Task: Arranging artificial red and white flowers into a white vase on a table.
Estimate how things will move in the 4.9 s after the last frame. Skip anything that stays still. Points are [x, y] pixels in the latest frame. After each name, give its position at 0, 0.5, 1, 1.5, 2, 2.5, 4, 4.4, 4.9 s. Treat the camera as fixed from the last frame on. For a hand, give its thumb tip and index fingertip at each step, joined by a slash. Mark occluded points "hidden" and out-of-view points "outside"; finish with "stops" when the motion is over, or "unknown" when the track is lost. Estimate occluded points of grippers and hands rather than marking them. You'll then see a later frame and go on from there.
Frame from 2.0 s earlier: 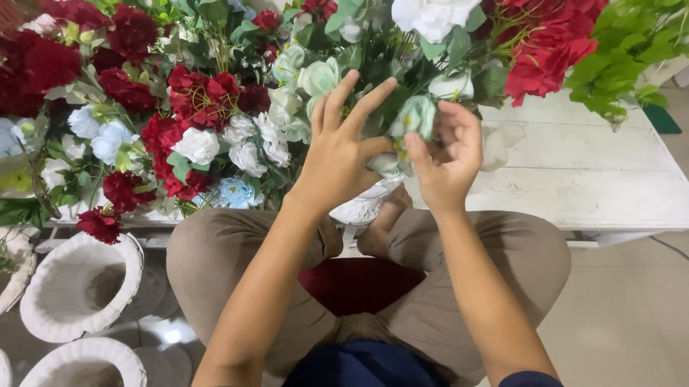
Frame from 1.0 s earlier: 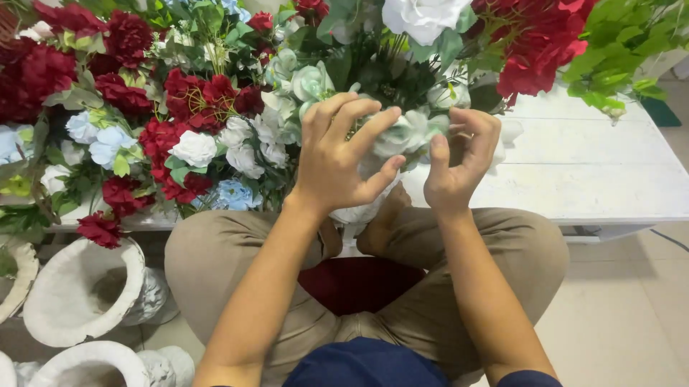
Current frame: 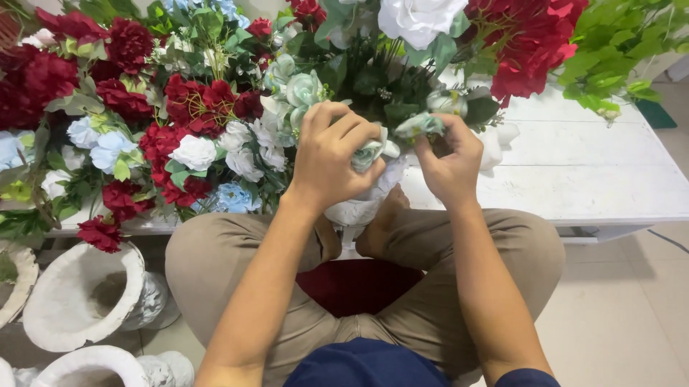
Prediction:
pale green artificial rose sprig: [393, 140] [409, 135] [401, 122] [398, 128] [392, 156] [404, 142] [394, 147] stops
small white foam piece: hidden hidden hidden hidden hidden hidden [409, 184] [396, 178] hidden
left hand: [381, 153]/[376, 139] [397, 177]/[398, 155] [367, 157]/[396, 145] [376, 149]/[385, 140] [392, 160]/[395, 128] [363, 153]/[368, 146] [403, 170]/[403, 125] [394, 164]/[398, 115] [394, 161]/[396, 114]
right hand: [418, 134]/[423, 122] [422, 124]/[443, 118] [389, 146]/[416, 111] [403, 141]/[409, 127] [393, 149]/[392, 138] [416, 129]/[429, 126] [403, 194]/[414, 201] [393, 168]/[401, 177] [392, 151]/[405, 146]

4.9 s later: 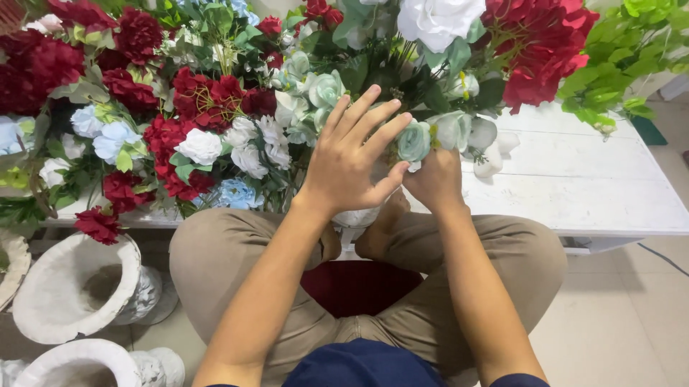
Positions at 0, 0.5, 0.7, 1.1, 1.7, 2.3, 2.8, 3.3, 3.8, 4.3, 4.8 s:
white vase with red and white flower arrangement: [418, 91] [417, 94] [415, 92] [399, 92] [414, 91] stops
pale green artificial rose sprig: [433, 137] [433, 137] [433, 137] [406, 141] [404, 147] [404, 134] [414, 135] [413, 135] [409, 133] [408, 133] [405, 144]
left hand: [407, 161]/[412, 115] [410, 166]/[410, 116] [412, 166]/[408, 117] [398, 150]/[400, 111] [390, 152]/[369, 139] [375, 140]/[375, 114] [372, 145]/[380, 125] [365, 151]/[381, 124] [371, 163]/[389, 136] [365, 161]/[395, 117] [387, 155]/[398, 135]
right hand: [402, 153]/[415, 148] [387, 160]/[402, 148] [378, 158]/[396, 143] [377, 171]/[384, 160] [430, 137]/[448, 144] [405, 151]/[414, 143] [407, 149]/[444, 144] [422, 141]/[474, 118] [410, 146]/[430, 140] [393, 159]/[396, 151] [403, 151]/[397, 149]

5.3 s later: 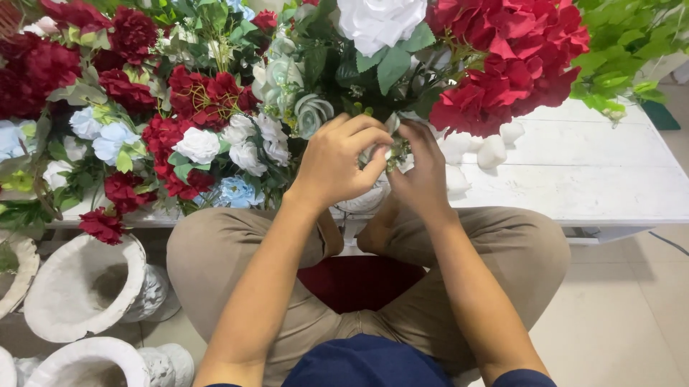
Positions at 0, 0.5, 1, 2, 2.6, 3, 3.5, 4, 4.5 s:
pale green artificial rose sprig: [388, 142] [397, 138] [400, 131] [395, 138] [394, 146] [392, 141] [390, 129] [394, 133] [394, 139]
left hand: [386, 148]/[388, 145] [377, 162]/[378, 160] [384, 149]/[393, 136] [394, 158]/[397, 110] [382, 152]/[393, 124] [371, 159]/[388, 127] [361, 136]/[379, 102] [373, 131]/[394, 97] [360, 129]/[388, 114]
right hand: [390, 152]/[398, 126] [417, 126]/[419, 130] [402, 135]/[420, 121] [384, 148]/[382, 141] [382, 153]/[414, 125] [392, 155]/[418, 117] [384, 157]/[421, 123] [384, 153]/[392, 131] [390, 146]/[394, 144]

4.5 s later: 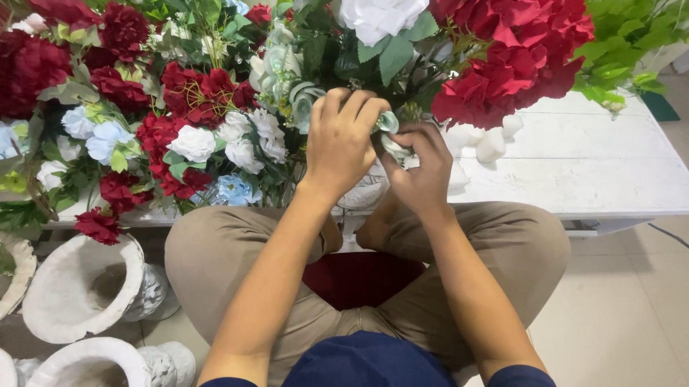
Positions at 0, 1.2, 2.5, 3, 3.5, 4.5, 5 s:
pale green artificial rose sprig: [392, 134] [410, 133] [408, 139] [407, 140] [400, 150] [405, 154] [412, 146]
left hand: [357, 125]/[386, 109] [379, 159]/[391, 146] [397, 139]/[404, 111] [390, 151]/[396, 119] [369, 169]/[405, 127] [382, 170]/[405, 145] [371, 143]/[406, 125]
right hand: [387, 142]/[392, 140] [415, 128]/[425, 125] [434, 123]/[450, 107] [394, 156]/[420, 124] [408, 147]/[400, 147] [439, 131]/[445, 112] [405, 142]/[424, 119]

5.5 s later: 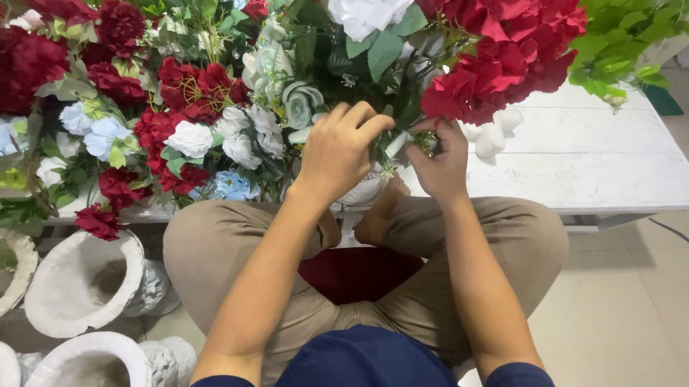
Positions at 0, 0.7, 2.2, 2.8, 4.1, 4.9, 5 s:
pale green artificial rose sprig: [401, 145] [398, 150] [393, 136] [404, 140] [371, 122] stops
left hand: [357, 135]/[386, 127] [360, 147]/[390, 135] [368, 154]/[392, 118] [401, 149]/[406, 112] [382, 122]/[372, 83] [387, 128]/[374, 99] [388, 131]/[376, 101]
right hand: [409, 146]/[413, 132] [414, 132]/[406, 122] [395, 146]/[413, 112] [406, 144]/[410, 132] [365, 164]/[388, 128] [436, 120]/[441, 102] [434, 127]/[442, 106]

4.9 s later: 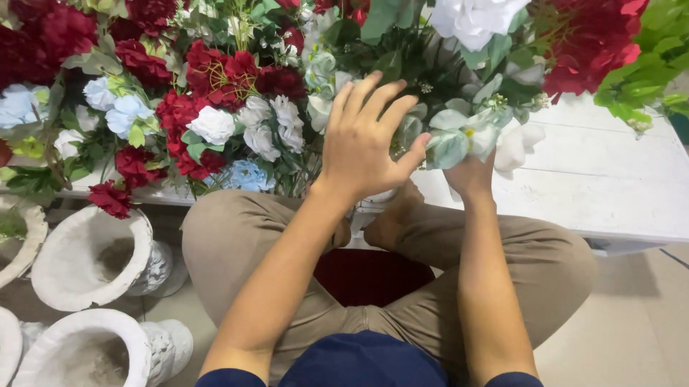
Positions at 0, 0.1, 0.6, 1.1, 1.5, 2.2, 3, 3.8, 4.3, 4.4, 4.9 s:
white vase with red and white flower arrangement: [431, 75] [431, 79] [435, 76] [435, 76] [435, 76] [434, 78] [444, 67] [442, 68] [450, 62] [451, 62] [452, 57]
pale green artificial rose sprig: [450, 134] [450, 134] [450, 134] [446, 145] [456, 150] [456, 150] [456, 150] [456, 150] [474, 129] [470, 128] [454, 117]
left hand: [426, 136]/[415, 105] [426, 139]/[417, 107] [408, 132]/[425, 104] [396, 118]/[390, 84] [391, 114]/[389, 84] [408, 127]/[422, 104] [429, 140]/[436, 97] [433, 132]/[420, 115] [409, 121]/[404, 105] stops
right hand: [469, 132]/[477, 113] [467, 138]/[477, 118] [446, 147]/[441, 128] [457, 146]/[449, 141] [393, 184]/[382, 185] [428, 132]/[417, 131] [462, 126]/[444, 122] [422, 156]/[454, 114] [470, 144]/[494, 109] [465, 142]/[486, 99] [438, 142]/[445, 113]

